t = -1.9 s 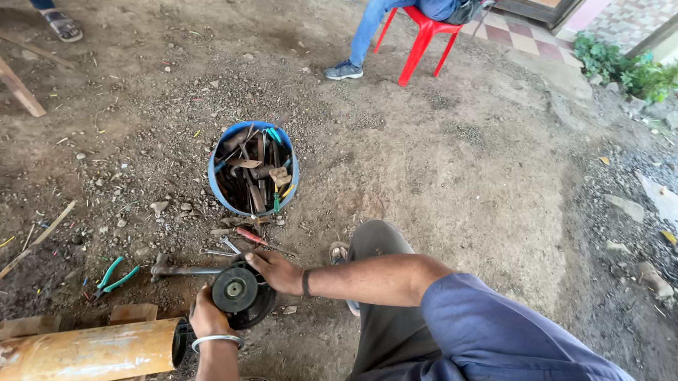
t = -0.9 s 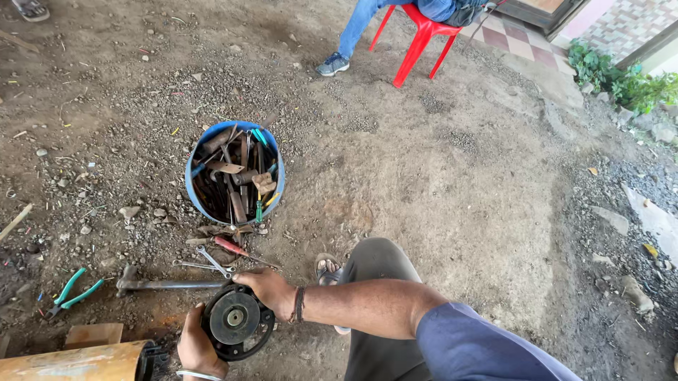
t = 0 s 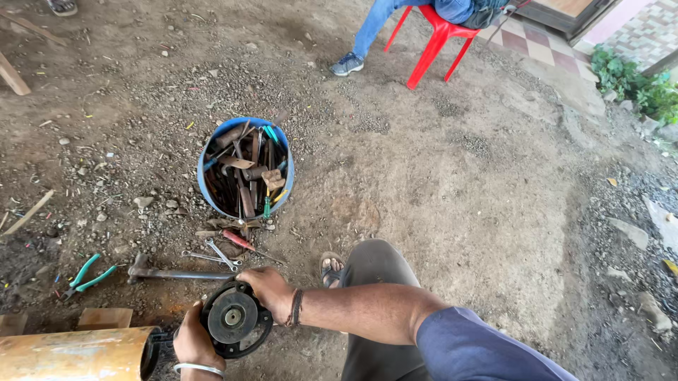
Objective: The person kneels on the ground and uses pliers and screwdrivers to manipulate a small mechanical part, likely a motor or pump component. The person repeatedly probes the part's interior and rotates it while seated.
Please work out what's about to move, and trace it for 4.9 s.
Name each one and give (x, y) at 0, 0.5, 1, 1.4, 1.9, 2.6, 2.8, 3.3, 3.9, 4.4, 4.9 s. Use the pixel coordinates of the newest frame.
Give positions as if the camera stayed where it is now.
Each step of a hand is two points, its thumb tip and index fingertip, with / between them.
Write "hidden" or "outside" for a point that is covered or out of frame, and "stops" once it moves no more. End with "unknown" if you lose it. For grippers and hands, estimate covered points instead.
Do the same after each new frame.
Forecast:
black round motor rotor assembly with end bracket: (235, 319) (235, 321) (231, 316) (231, 323) (238, 306) (239, 311) (254, 311) (241, 307) (243, 314) (239, 303) (244, 295)
left hand: (193, 305)/(205, 302) (194, 304)/(206, 300) (185, 311)/(200, 304) (187, 310)/(199, 306) (193, 296)/(204, 296) (195, 307)/(207, 303) (203, 305)/(214, 299) (210, 304)/(213, 293) (204, 300)/(216, 296) (202, 300)/(205, 289) (199, 296)/(214, 296)
right hand: (240, 278)/(236, 289) (239, 279)/(233, 290) (236, 276)/(232, 287) (233, 279)/(233, 292) (239, 276)/(238, 284) (244, 272)/(237, 284) (248, 268)/(241, 278) (244, 276)/(242, 277) (248, 273)/(243, 283) (238, 272)/(235, 283) (243, 259)/(235, 273)

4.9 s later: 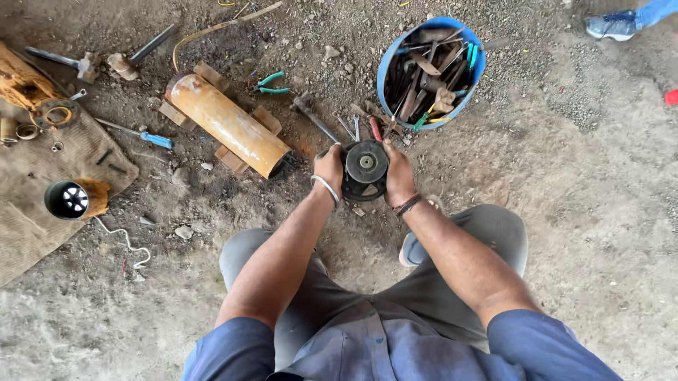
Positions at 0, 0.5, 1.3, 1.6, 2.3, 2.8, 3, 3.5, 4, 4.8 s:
black round motor rotor assembly with end bracket: (366, 167) (369, 170) (368, 157) (371, 167) (367, 152) (362, 159) (359, 147) (363, 172) (355, 180) (359, 179)
left hand: (335, 140)/(343, 149) (339, 142)/(347, 149) (339, 150)/(350, 155) (342, 151)/(350, 154) (337, 135)/(349, 127) (331, 140)/(343, 128) (325, 139)/(337, 130) (322, 143)/(334, 134) (318, 148)/(330, 137) (284, 155)/(300, 122)
right hand: (388, 139)/(373, 145) (390, 139)/(377, 146) (396, 146)/(384, 153) (396, 146)/(383, 154) (394, 138)/(379, 131) (389, 134)/(377, 127) (390, 129)/(378, 125) (386, 134)/(372, 131) (381, 146)/(371, 139) (375, 155)/(364, 149)

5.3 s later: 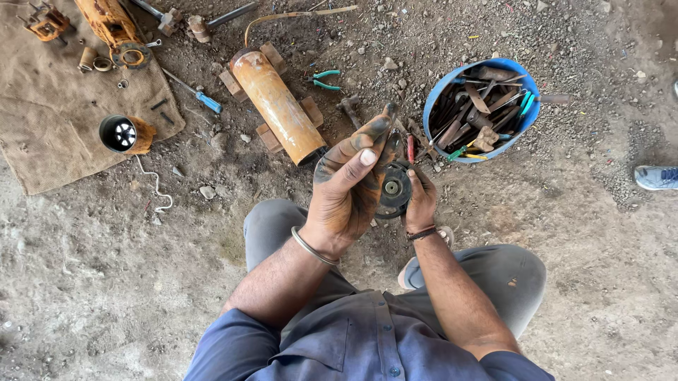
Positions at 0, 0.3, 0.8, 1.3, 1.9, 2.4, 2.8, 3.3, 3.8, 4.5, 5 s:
black round motor rotor assembly with end bracket: (391, 189) (393, 190) (384, 186) (398, 186) (407, 191) (415, 185) (412, 180) (414, 181) (411, 180) (414, 191) (423, 179)
left hand: (367, 155)/(368, 139) (374, 158)/(372, 138) (354, 139)/(363, 139) (375, 159)/(388, 152) (388, 159)/(396, 157) (396, 158)/(404, 156) (393, 149)/(402, 153) (394, 150)/(412, 144) (389, 148)/(400, 146) (382, 155)/(409, 152) (387, 147)/(410, 145)
right hand: (413, 171)/(403, 164) (414, 173)/(403, 164) (412, 168)/(405, 162) (429, 170)/(415, 161) (439, 175)/(427, 168) (444, 174)/(433, 167) (442, 166)/(427, 159) (448, 169)/(428, 150) (444, 162)/(429, 155) (455, 167)/(442, 161) (470, 163)/(458, 151)

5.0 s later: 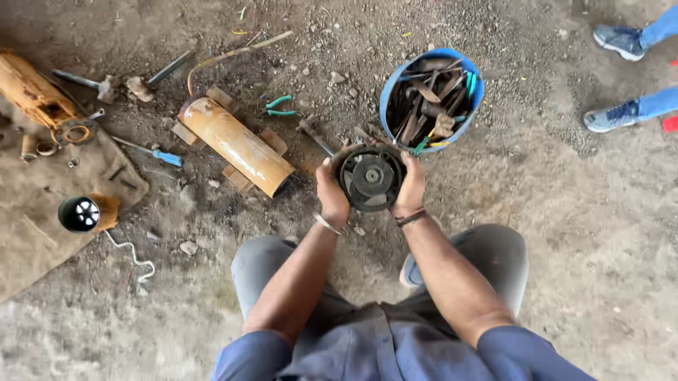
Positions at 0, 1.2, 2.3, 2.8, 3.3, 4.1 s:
black round motor rotor assembly with end bracket: (372, 178) (367, 186) (363, 168) (351, 183) (345, 184) (366, 171)
left hand: (331, 157)/(352, 150) (317, 161)/(346, 152) (319, 154)/(344, 153) (345, 165)/(329, 181) (336, 163)/(321, 185) (355, 171)/(341, 175)
right hand: (407, 153)/(394, 145) (401, 158)/(380, 151) (394, 150)/(377, 151) (380, 153)/(358, 159) (368, 168)/(357, 174) (376, 163)/(377, 163)

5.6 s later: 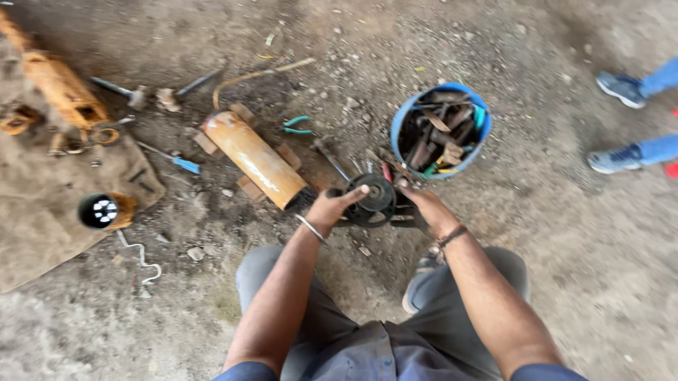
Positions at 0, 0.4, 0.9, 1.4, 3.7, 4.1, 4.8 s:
black round motor rotor assembly with end bracket: (371, 198) (363, 199) (369, 208) (374, 225) (386, 239) (387, 233) (380, 238)
left hand: (365, 188)/(364, 193) (349, 186)/(340, 195) (341, 182)/(355, 197) (352, 195)/(359, 207) (355, 216)/(360, 224) (353, 209)/(358, 222) (353, 209)/(358, 221)
right hand: (407, 181)/(392, 193) (391, 181)/(378, 189) (388, 182)/(377, 193) (381, 193)/(372, 200) (390, 204)/(374, 216) (390, 200)/(381, 205) (386, 205)/(375, 209)

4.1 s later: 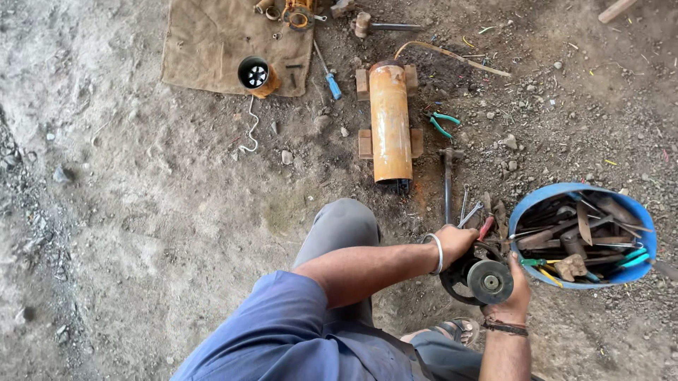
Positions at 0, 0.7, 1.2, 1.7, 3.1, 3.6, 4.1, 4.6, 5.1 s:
black round motor rotor assembly with end bracket: (482, 278) (472, 276) (474, 272) (481, 268) (467, 272) (469, 273) (473, 263) (470, 255) (468, 259)
left hand: (474, 233)/(463, 246) (474, 233)/(464, 245) (475, 228)/(469, 242) (478, 226)/(471, 239) (468, 229)/(467, 243) (473, 228)/(470, 244) (477, 220)/(479, 232) (467, 213)/(469, 227) (462, 215)/(464, 227)
right hand: (514, 258)/(500, 253) (509, 258)/(492, 251) (517, 255)/(496, 252) (523, 253)/(502, 247) (507, 256)/(494, 253) (510, 256)/(497, 254) (517, 250)/(501, 247) (554, 279)/(528, 250) (572, 281)/(536, 267)

